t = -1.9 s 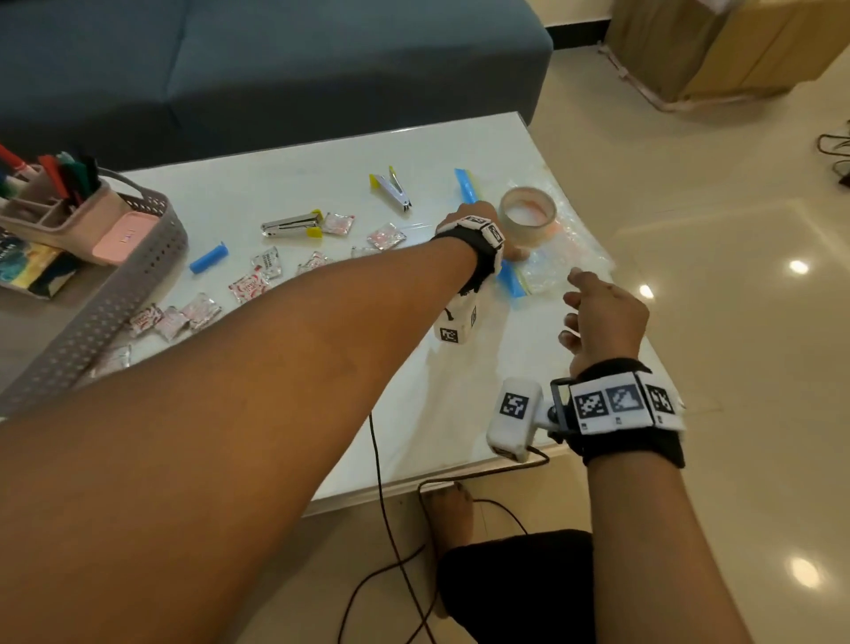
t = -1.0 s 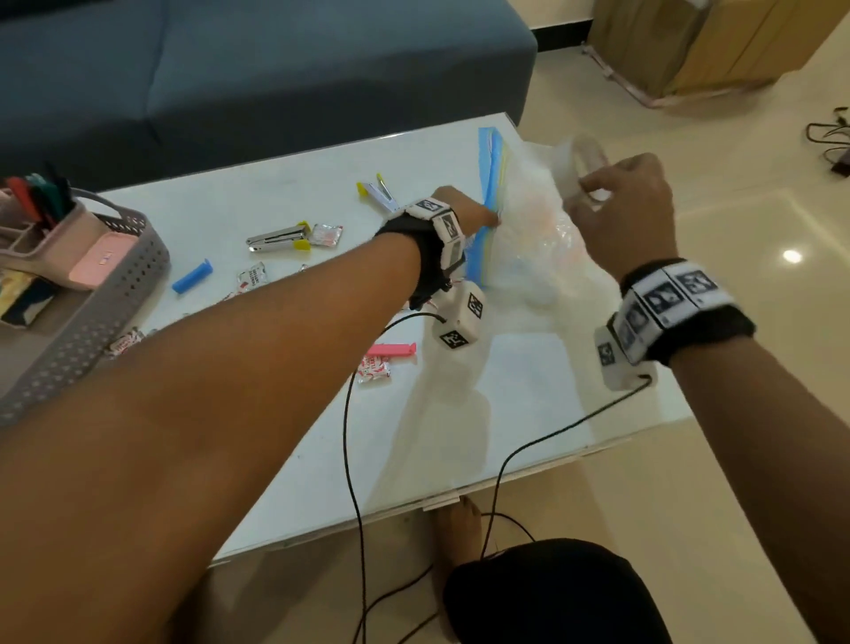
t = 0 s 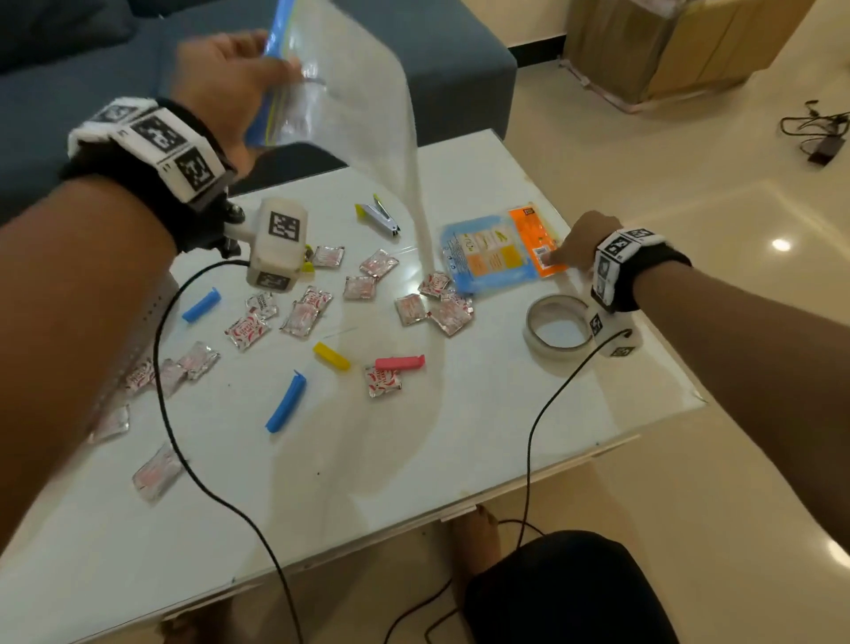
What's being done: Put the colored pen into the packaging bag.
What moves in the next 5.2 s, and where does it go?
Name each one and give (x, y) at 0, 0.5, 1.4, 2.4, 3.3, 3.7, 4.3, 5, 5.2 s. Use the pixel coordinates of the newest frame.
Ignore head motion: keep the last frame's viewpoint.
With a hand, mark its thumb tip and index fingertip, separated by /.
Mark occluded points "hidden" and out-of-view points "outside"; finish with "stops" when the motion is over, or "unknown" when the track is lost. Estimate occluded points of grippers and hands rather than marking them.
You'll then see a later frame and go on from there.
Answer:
clear zip bag with blue seal: (345, 96) (435, 160) (505, 238) (506, 246) stops
roll of tape: (559, 328) (559, 328) (558, 318) (502, 231) stops
blue and orange packaging bag: (502, 248) (580, 229) (436, 380) (471, 384) (221, 338) (168, 383) (212, 447) (150, 347) (157, 344)
left hand: (295, 69)/(289, 58) (414, 127)/(408, 116) (493, 247)/(474, 247) (462, 242)/(452, 235) (78, 359)/(192, 374) (88, 386)/(100, 371) (154, 398)/(147, 373) (89, 382)/(120, 335) (107, 366)/(117, 331)
right hand: (536, 263)/(574, 254) (643, 207)/(642, 213) (551, 346)/(554, 346) (486, 373)/(534, 343) (252, 387)/(266, 378) (187, 362)/(251, 325) (221, 372)/(213, 339) (168, 382)/(148, 366) (134, 428)/(118, 388)

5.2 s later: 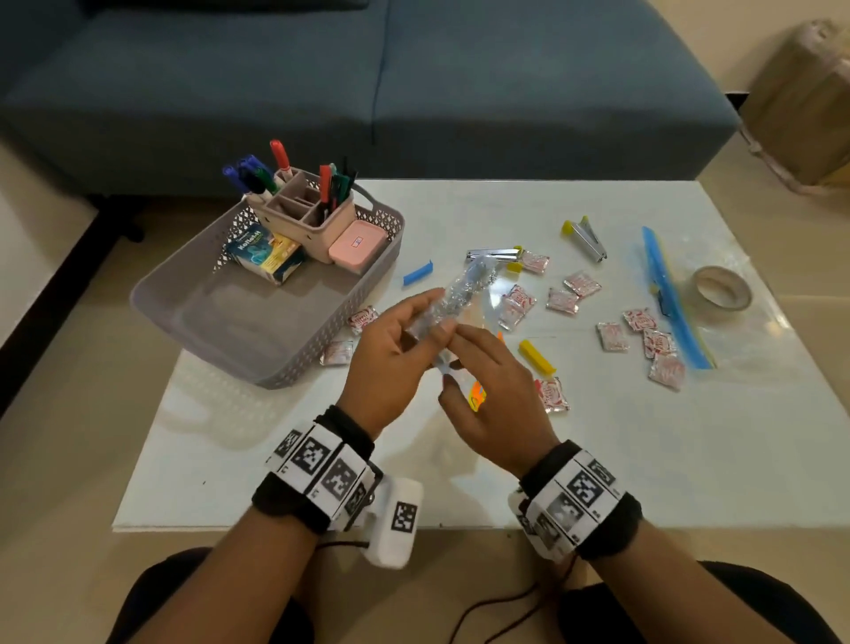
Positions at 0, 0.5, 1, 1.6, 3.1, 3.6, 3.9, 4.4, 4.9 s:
blue and orange packaging bag: (465, 312) (486, 424) (466, 407) (485, 418) (455, 319) (430, 301) (440, 300) (438, 292) (450, 304)
left hand: (451, 322)/(441, 292) (458, 357)/(464, 334) (450, 305)/(455, 328) (448, 332)/(458, 321) (455, 339)/(463, 334) (474, 340)/(454, 329) (466, 349)/(454, 318) (470, 346)/(449, 312) (437, 326)/(431, 318)
right hand: (446, 378)/(434, 340) (502, 325)/(497, 318) (519, 305)/(528, 300) (529, 298)/(567, 273) (468, 331)/(465, 331) (491, 328)/(461, 329) (492, 326)/(468, 321) (490, 324)/(461, 316) (459, 343)/(462, 352)

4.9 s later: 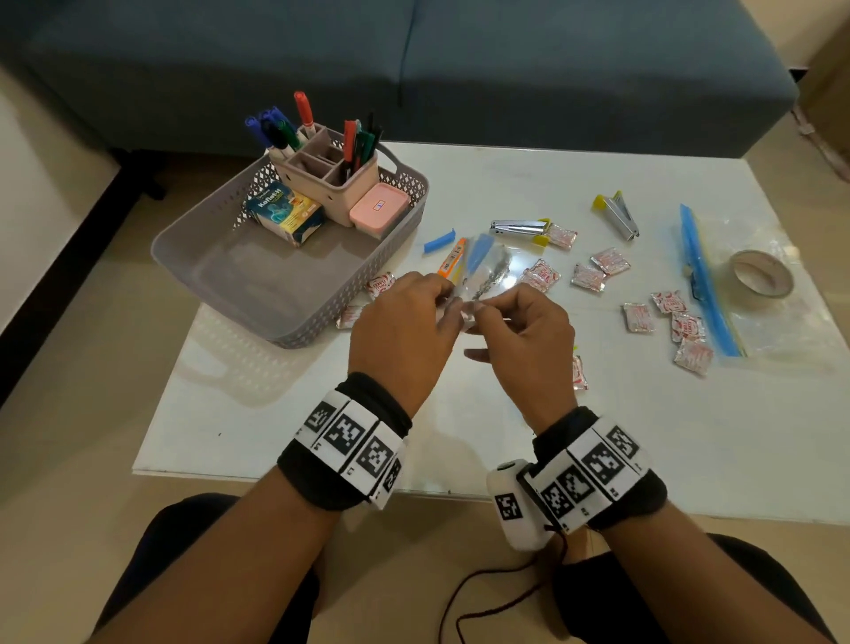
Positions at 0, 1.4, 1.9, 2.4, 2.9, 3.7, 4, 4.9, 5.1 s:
blue and orange packaging bag: (474, 270) (302, 269) (364, 296) (398, 313) (443, 339) (457, 332) (454, 328) (443, 289) (418, 278)
yellow bag clip: hidden (542, 337) (542, 337) (550, 329) (556, 381) (520, 385) (540, 317) (439, 309) (412, 300)
pink bag clip: hidden (549, 374) (549, 374) (549, 374) (549, 374) (512, 367) (557, 298) (455, 282) (425, 273)
left hand: (460, 290)/(453, 283) (237, 280)/(255, 259) (294, 322)/(307, 294) (350, 324)/(379, 280) (438, 336)/(428, 301) (434, 328)/(436, 289) (425, 316)/(434, 279) (414, 282)/(419, 240) (377, 271)/(379, 231)
right hand: (481, 310)/(483, 320) (403, 260)/(375, 289) (420, 296)/(411, 308) (549, 328)/(578, 326) (547, 382)/(566, 366) (506, 383)/(520, 365) (533, 314)/(550, 300) (497, 349)/(532, 330) (497, 372)/(518, 370)

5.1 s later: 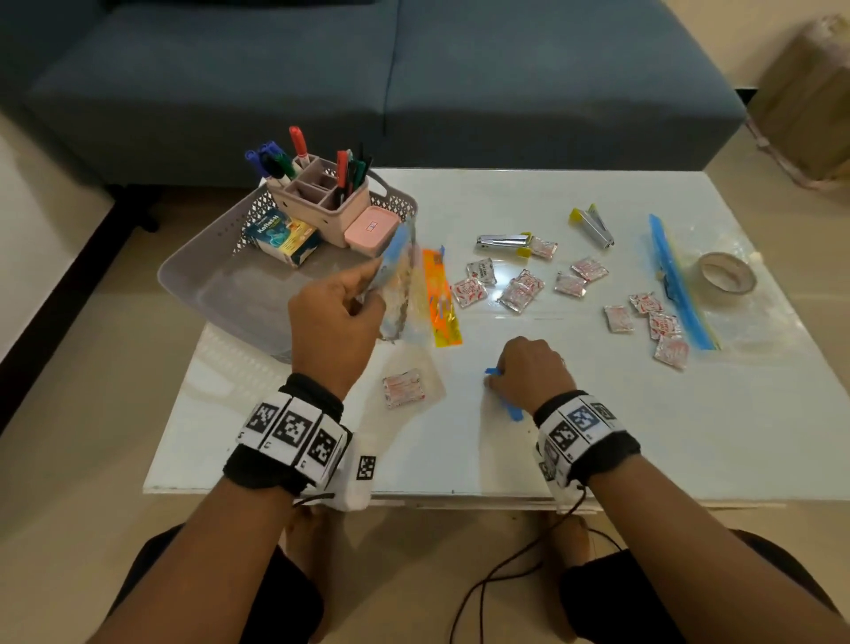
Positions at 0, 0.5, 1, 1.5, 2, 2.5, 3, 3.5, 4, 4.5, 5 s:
blue and orange packaging bag: (414, 289) (352, 279) (352, 286) (425, 337) (433, 327) (445, 325) (480, 336) (468, 341) (468, 339) (489, 333) (493, 380)
yellow bag clip: (412, 307) (359, 294) hidden hidden hidden hidden (471, 347) (449, 356) (463, 353) (468, 350) (489, 388)
pink bag clip: (422, 283) (364, 270) hidden hidden hidden hidden (499, 350) (487, 360) (489, 356) (509, 347) (514, 379)
blue bag clip: (507, 396) (419, 232) (400, 238) (361, 285) (402, 320) (432, 321) (456, 322) (454, 318) (455, 323) (471, 319) (470, 369)
blue bag clip: (429, 258) (429, 258) (431, 268) (437, 288) (440, 320) (448, 331) (456, 343) (452, 347) (452, 347) (470, 341) (476, 388)
left hand: (377, 284)/(378, 248) (303, 286)/(296, 252) (322, 283)/(322, 248) (405, 309)/(419, 286) (417, 305)/(428, 283) (411, 303)/(430, 281) (410, 250)/(415, 264) (434, 300)/(443, 269) (421, 281)/(436, 269) (438, 278)/(452, 270) (452, 316)/(460, 313)
right hand: (492, 377)/(511, 374) (433, 239)/(430, 231) (427, 235)/(429, 234) (446, 281)/(454, 268) (443, 301)/(452, 297) (478, 285)/(499, 247) (496, 294)/(537, 310) (490, 300)/(484, 299) (509, 282)/(503, 275) (541, 258)/(511, 252) (485, 308)/(477, 301)

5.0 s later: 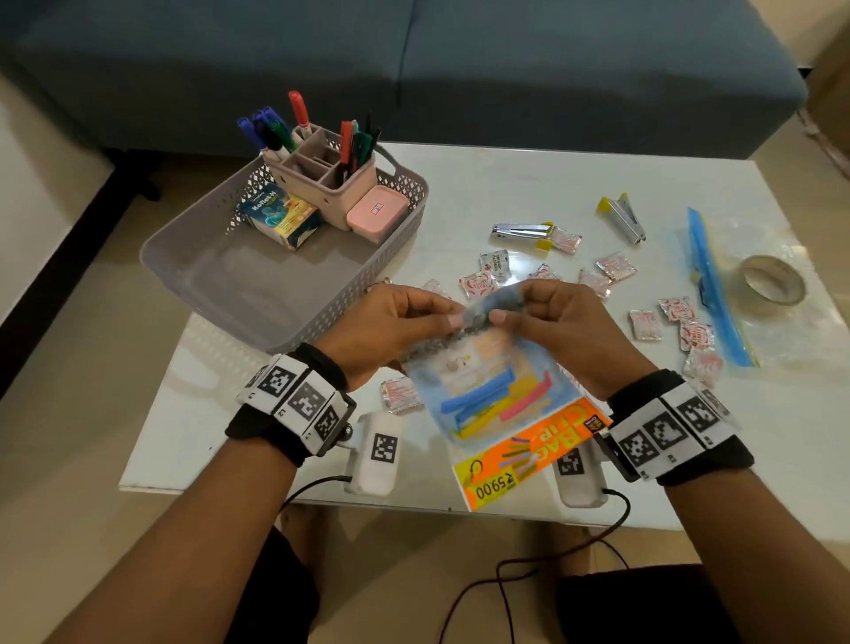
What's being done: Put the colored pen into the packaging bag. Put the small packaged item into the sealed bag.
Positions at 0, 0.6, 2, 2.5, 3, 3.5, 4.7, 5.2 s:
blue and orange packaging bag: (502, 396) (407, 236) (308, 234) (309, 258) (309, 249) stops
yellow bag clip: (497, 406) hidden (310, 222) (323, 249) stops
pink bag clip: (526, 398) (385, 214) (291, 246) (305, 268) stops
blue bag clip: (477, 392) (421, 229) (323, 235) (335, 262) stops
blue bag clip: (482, 404) hidden (317, 231) (329, 257) stops
left hand: (459, 320)/(469, 317) (428, 289)/(421, 260) (262, 245)/(255, 221) (280, 266)/(273, 235) (327, 214)/(322, 209) (524, 433)/(497, 341) (454, 367)/(456, 362) (525, 348)/(531, 343)
right hand: (498, 313)/(489, 304) (460, 290)/(459, 270) (371, 222)/(364, 226) (360, 245)/(368, 241) (444, 254)/(441, 260) (588, 376)/(586, 377) (577, 386)/(586, 385) (723, 326)/(728, 319)

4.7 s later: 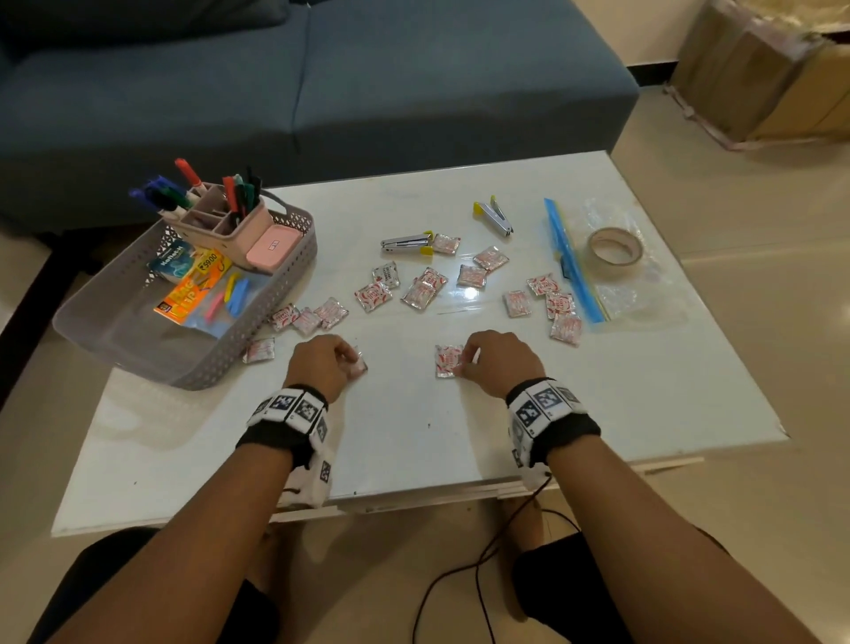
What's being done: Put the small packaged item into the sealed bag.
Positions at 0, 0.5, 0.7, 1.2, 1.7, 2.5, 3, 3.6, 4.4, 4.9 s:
clear zip bag with blue seal: (614, 262) (614, 262) (614, 262) (604, 256) (598, 248) (436, 226) (338, 344) (338, 343) (359, 335) (308, 364)
roll of tape: (615, 250) (615, 250) (612, 250) (599, 253) (698, 229) (638, 241) (597, 249) stops
left hand: (352, 369)/(352, 364) (405, 340)/(409, 335) (471, 317)/(477, 312) (574, 229)/(551, 230) (549, 223)/(548, 214) (387, 208)/(390, 201) (306, 322)/(309, 304) (336, 316)/(325, 314) (252, 347)/(239, 340) (316, 347)/(279, 333)
right hand: (459, 365)/(467, 363) (564, 291)/(571, 284) (622, 276)/(633, 246) (617, 272)/(609, 277) (687, 247)/(688, 238) (584, 194)/(585, 205) (351, 341)/(378, 298) (358, 319)/(345, 340) (457, 299)/(444, 298) (309, 365)/(330, 367)

